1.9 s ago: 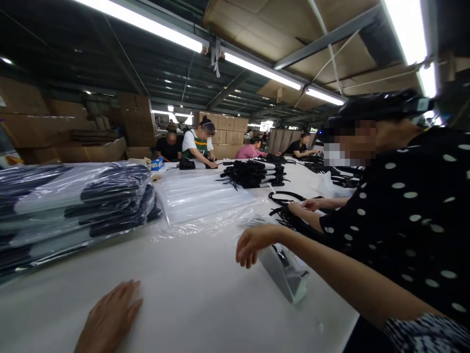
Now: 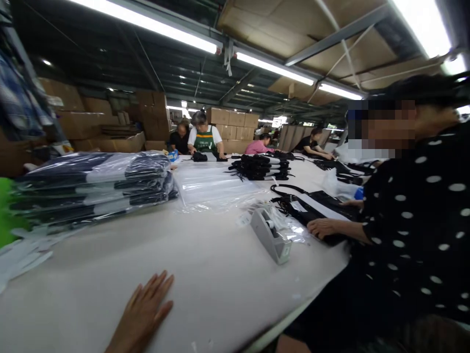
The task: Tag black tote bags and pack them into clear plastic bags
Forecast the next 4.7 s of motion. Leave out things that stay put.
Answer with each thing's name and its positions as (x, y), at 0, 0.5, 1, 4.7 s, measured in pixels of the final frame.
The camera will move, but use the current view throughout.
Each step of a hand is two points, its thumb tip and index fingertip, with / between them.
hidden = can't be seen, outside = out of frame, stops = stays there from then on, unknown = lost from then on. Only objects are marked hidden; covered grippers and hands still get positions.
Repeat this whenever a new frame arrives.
left hand: (169, 301)/(172, 279) (211, 283)/(213, 270) (212, 284)/(215, 276) outside
right hand: (266, 349)/(262, 350) outside (339, 280)/(320, 279) (172, 281)/(181, 258)

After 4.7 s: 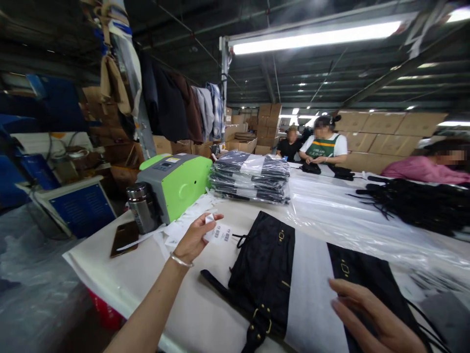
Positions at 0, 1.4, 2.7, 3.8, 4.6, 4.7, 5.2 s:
white label backing strip: (217, 232) outside outside (404, 330) (367, 326) (368, 319) (370, 323)
left hand: (219, 223)/(216, 219) outside outside (426, 332)/(400, 322) (365, 320)/(366, 304) (366, 327)/(369, 306) (380, 332)/(365, 332)
right hand: (323, 302)/(323, 281) outside outside outside (406, 338)/(384, 309) (398, 341)/(379, 317) outside/(396, 332)

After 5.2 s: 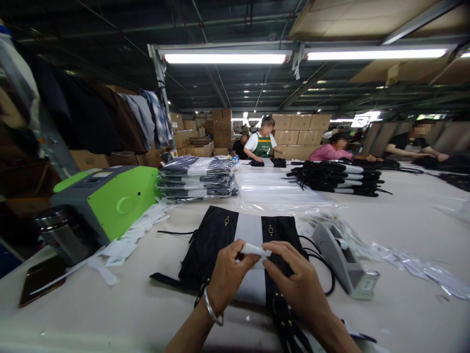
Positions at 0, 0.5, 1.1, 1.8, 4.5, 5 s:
white label backing strip: (254, 251) (248, 260) (248, 255) (147, 267) hidden hidden
left hand: (258, 254)/(254, 258) (248, 258)/(253, 247) (254, 256)/(252, 265) (137, 279)/(143, 266) unknown
right hand: (268, 260)/(264, 249) (263, 259)/(261, 247) (258, 261)/(256, 260) (238, 258)/(237, 262) (319, 283)/(321, 264) (301, 277)/(305, 261)

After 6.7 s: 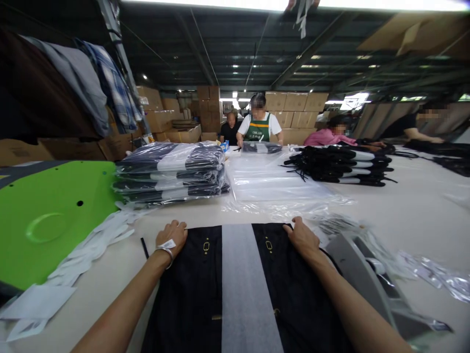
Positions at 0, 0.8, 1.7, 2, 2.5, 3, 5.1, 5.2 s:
black tote with white paper band: (244, 289) (239, 267) (234, 273) (237, 322) (238, 307) stops
white barcode sticker: (168, 245) (153, 229) (164, 257) (167, 253) (178, 262) outside hidden hidden
left hand: (187, 228)/(187, 228) (198, 223)/(187, 230) (198, 237)/(197, 225) (199, 236)/(197, 225) (213, 243)/(212, 228) outside unknown
right hand: (286, 223)/(294, 220) (273, 214)/(278, 226) (256, 217)/(258, 210) (263, 213)/(264, 208) outside outside unknown

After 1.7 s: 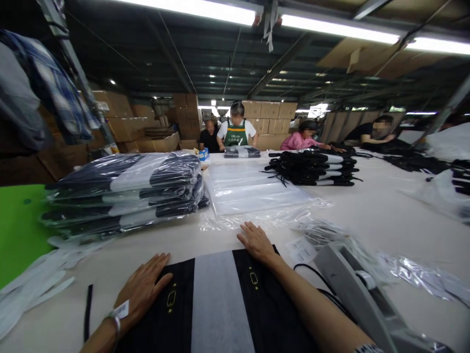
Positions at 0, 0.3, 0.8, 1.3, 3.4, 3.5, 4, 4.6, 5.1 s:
black tote with white paper band: (219, 309) outside outside stops
white barcode sticker: (121, 310) (125, 303) (135, 324) outside hidden hidden hidden outside hidden
left hand: (171, 270)/(171, 253) (172, 269)/(170, 253) (186, 283)/(186, 260) outside unknown
right hand: (240, 234)/(243, 225) (247, 230)/(248, 222) outside unknown

